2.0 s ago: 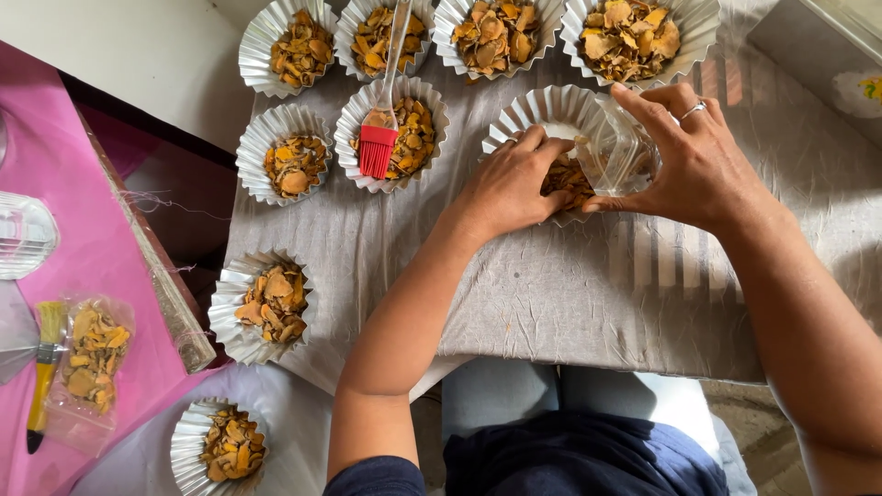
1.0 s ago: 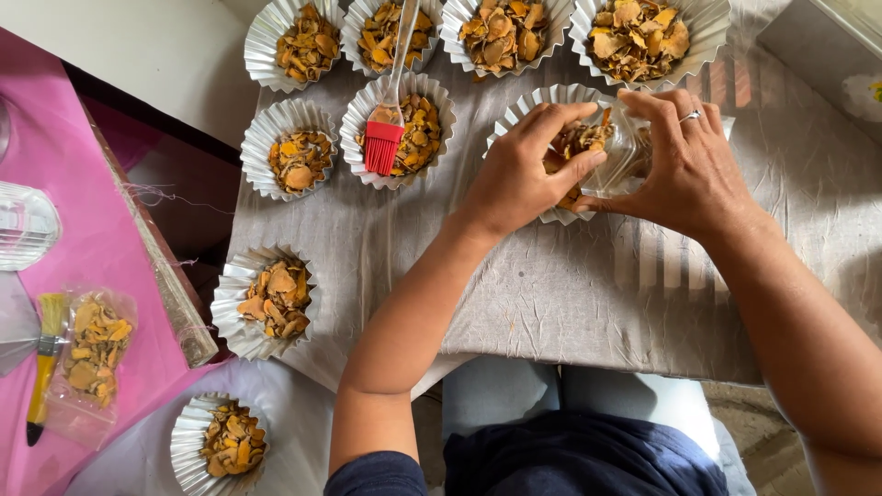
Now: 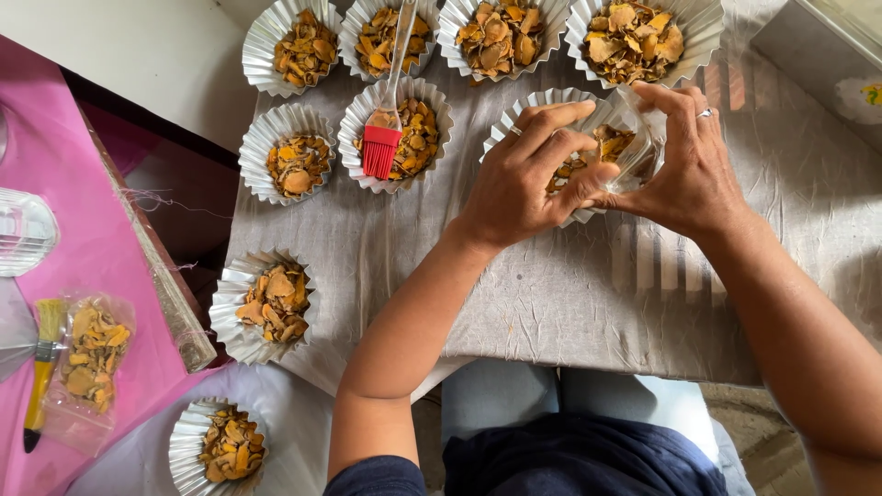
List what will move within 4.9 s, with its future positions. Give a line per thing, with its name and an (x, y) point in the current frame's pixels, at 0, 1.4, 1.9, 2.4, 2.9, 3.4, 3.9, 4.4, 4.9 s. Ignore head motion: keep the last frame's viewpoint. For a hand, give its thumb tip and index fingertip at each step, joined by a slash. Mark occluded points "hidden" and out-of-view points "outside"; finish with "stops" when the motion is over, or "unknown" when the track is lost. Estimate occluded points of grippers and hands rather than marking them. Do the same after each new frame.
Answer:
clear plastic zip bag: (627, 143) (644, 135) (639, 140) (635, 141) (617, 150) (616, 147) (611, 145) (633, 136) (630, 147)
bunch of dried turmeric slices: (601, 147) (643, 132) (642, 137) (643, 142) hidden hidden hidden (623, 133) (628, 136)
left hand: (612, 178)/(592, 148) (576, 187)/(569, 180) (569, 209)/(565, 188) (563, 160)/(569, 132) (588, 164)/(578, 115) (586, 157)/(594, 126) (578, 140)/(574, 111) (612, 187)/(604, 134) (609, 189)/(617, 121)
right hand: (585, 200)/(641, 91) (602, 196)/(664, 76) (603, 206)/(651, 86) (597, 206)/(643, 89) (568, 205)/(620, 91) (567, 202)/(620, 91) (560, 203)/(621, 93) (591, 172)/(655, 76) (590, 176)/(641, 81)

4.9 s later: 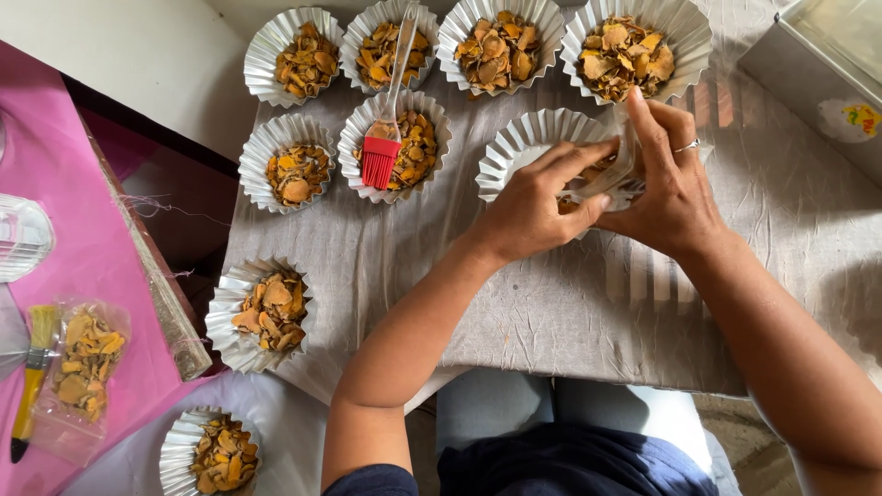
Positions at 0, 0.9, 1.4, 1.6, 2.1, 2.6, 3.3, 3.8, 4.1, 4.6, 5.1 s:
clear plastic zip bag: (623, 163) (626, 152) (624, 155) (624, 158) (642, 145) (611, 159) (602, 160) (599, 162) (618, 157) (665, 128) (658, 133)
bunch of dried turmeric slices: (622, 152) (632, 158) (628, 164) (628, 166) (636, 138) (605, 156) (606, 154) (607, 152) (607, 151) (662, 124) (656, 127)
left hand: (603, 202)/(611, 137) (608, 200)/(605, 158) (610, 203)/(612, 170) (612, 212)/(617, 173) (535, 225)/(545, 187) (524, 198)/(530, 183) (568, 156)/(560, 134) (549, 162)/(584, 109) (556, 145)/(558, 109) (532, 212)/(538, 206) (562, 202)/(559, 185)
right hand: (585, 189)/(633, 100) (592, 195)/(647, 90) (587, 196)/(647, 96) (589, 196)/(635, 104) (626, 186)/(662, 92) (598, 213)/(615, 110) (578, 212)/(610, 114) (579, 212)/(612, 113) (584, 203)/(638, 103) (616, 174)/(706, 70) (611, 182)/(694, 72)

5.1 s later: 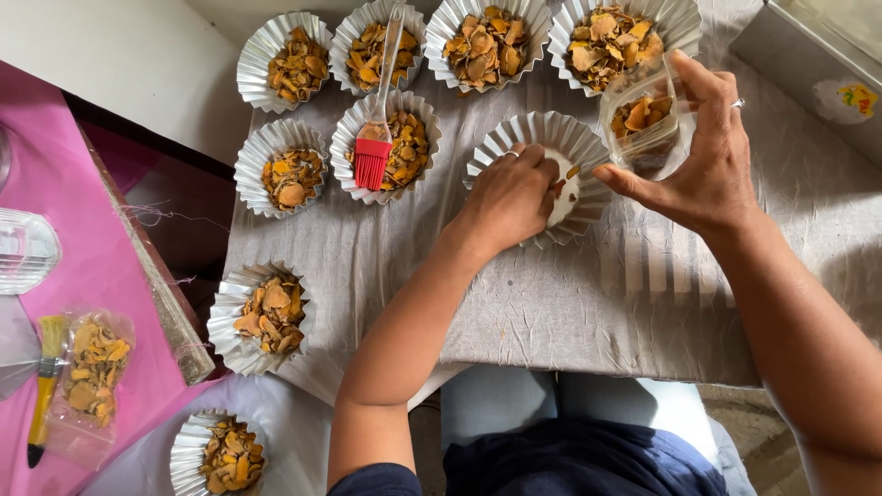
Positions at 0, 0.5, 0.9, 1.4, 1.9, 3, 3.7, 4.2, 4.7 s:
clear plastic zip bag: (645, 124) (638, 127) (635, 132) (616, 144) (601, 160) (608, 150) (604, 152) stops
bunch of dried turmeric slices: (642, 117) (634, 120) (630, 125) (605, 143) (579, 151) (593, 146) (587, 152) stops
left hand: (555, 196)/(551, 179) (583, 207)/(569, 200) (525, 229)/(553, 174) (522, 201)/(542, 195) (569, 166)/(572, 135) (500, 203)/(514, 214) (516, 186)/(523, 180) (541, 143)/(548, 131) (495, 197)/(502, 200)
right hand: (600, 175)/(678, 60) (597, 174)/(665, 63) (599, 185)/(661, 67) (594, 206)/(623, 85) (571, 217)/(600, 106) (587, 206)/(620, 91) (584, 213)/(609, 97) (578, 217)/(604, 104) (579, 215)/(604, 102)

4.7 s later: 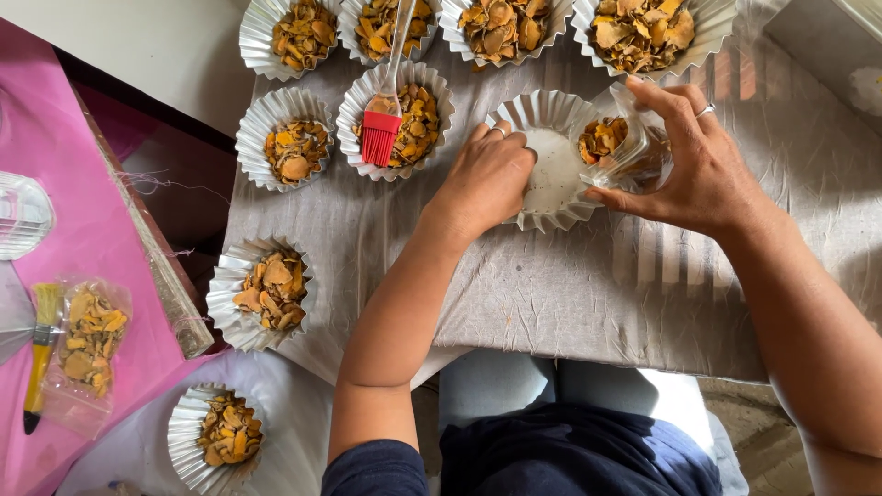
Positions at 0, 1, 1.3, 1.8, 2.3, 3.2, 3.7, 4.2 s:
clear plastic zip bag: (623, 142) (612, 148) (619, 146) (610, 151) (608, 153) (606, 183) (617, 193) (616, 217)
bunch of dried turmeric slices: (604, 139) (592, 147) (598, 143) (589, 149) (591, 151) (609, 197) (619, 204) (617, 225)
left hand: (507, 180)/(514, 184) (560, 128)/(562, 113) (517, 143)/(519, 137) (503, 173)/(511, 179) (572, 144)/(575, 142) (584, 192)/(593, 139) (586, 205)/(586, 193) (596, 184)/(580, 177)
right hand: (596, 201)/(632, 82) (591, 209)/(624, 88) (594, 208)/(628, 84) (592, 213)/(619, 94) (585, 214)/(613, 96) (654, 127)/(610, 115) (649, 135)/(608, 133) (604, 162)/(598, 165)

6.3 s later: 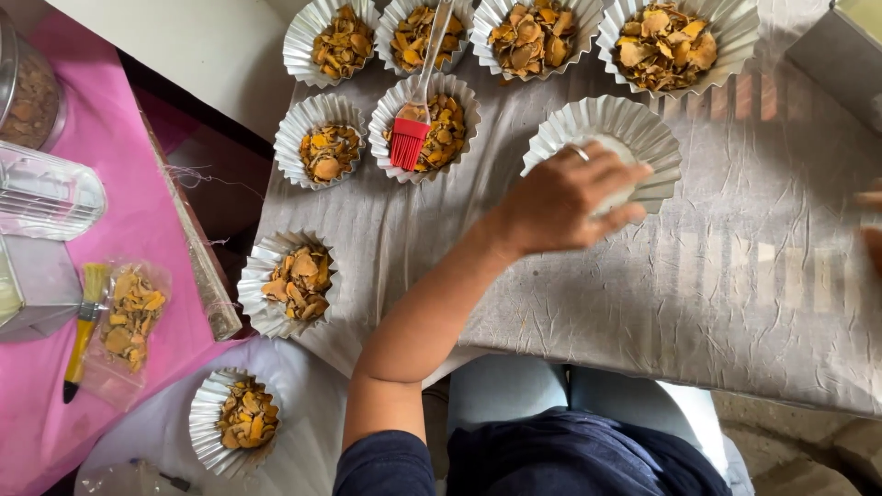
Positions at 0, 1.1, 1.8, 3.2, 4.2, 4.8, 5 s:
large fluted metal cup: (604, 160) (667, 170) (678, 163) (687, 164) stops
fluted metal cup of dried slices: (425, 127) (521, 155) (540, 153) stops
red silicone brush with clear handle: (418, 105) (480, 126) (485, 116) (495, 91) (513, 139) (469, 102) (469, 87)
small dried turmeric slice: hidden hidden hidden (555, 137) (594, 131) (655, 174) (655, 174)
left hand: (635, 205)/(648, 173) (478, 118)/(463, 132) (475, 96)/(473, 112) (518, 89)/(496, 67) (547, 131)/(526, 129) (505, 96)/(492, 91) (500, 90)/(485, 79)
right hand: (814, 231)/(813, 201) (654, 257)/(660, 195) (663, 270)/(665, 189) (575, 144)/(575, 127) (599, 125)/(605, 98) (648, 137)/(652, 125) (552, 162)/(562, 145)

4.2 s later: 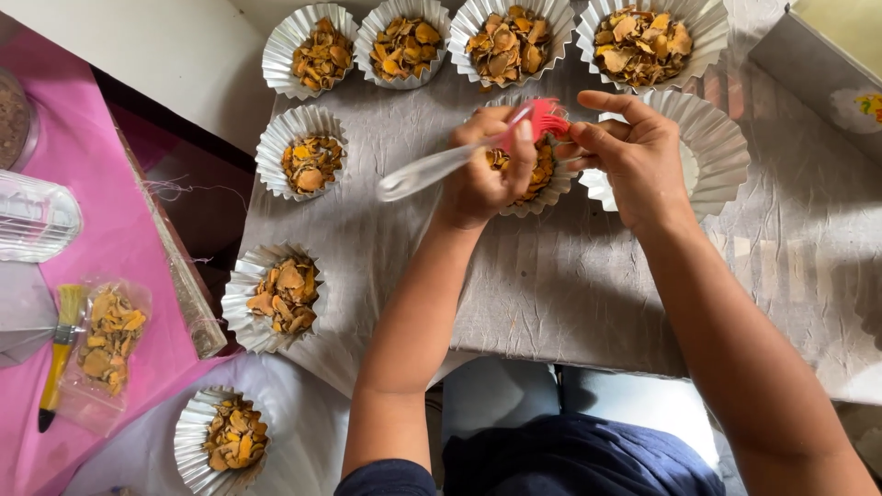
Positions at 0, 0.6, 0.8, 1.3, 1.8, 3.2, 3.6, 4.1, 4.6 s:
red silicone brush with clear handle: (489, 141) (449, 104) (448, 91) (453, 93) (462, 112) (493, 125) (464, 113) (446, 91) (462, 96)
small dried turmeric slice: (568, 130) (629, 169) stops
small dried turmeric slice: hidden hidden hidden (540, 143) (631, 103) hidden hidden hidden hidden
left hand: (525, 133)/(504, 131) (483, 100)/(469, 96) (478, 95)/(462, 85) (486, 98)/(475, 89) (502, 109)/(493, 105) (529, 128)/(523, 130) (502, 111)/(491, 104) (480, 95)/(467, 92) (495, 98)/(482, 91)
right hand: (575, 126)/(580, 99) (624, 136)/(627, 124) (533, 163)/(542, 147) (552, 148)/(547, 141) (639, 106)/(641, 100) (598, 120)/(599, 113) (577, 145)/(582, 134) (557, 178)/(561, 169) (551, 169)/(569, 178)

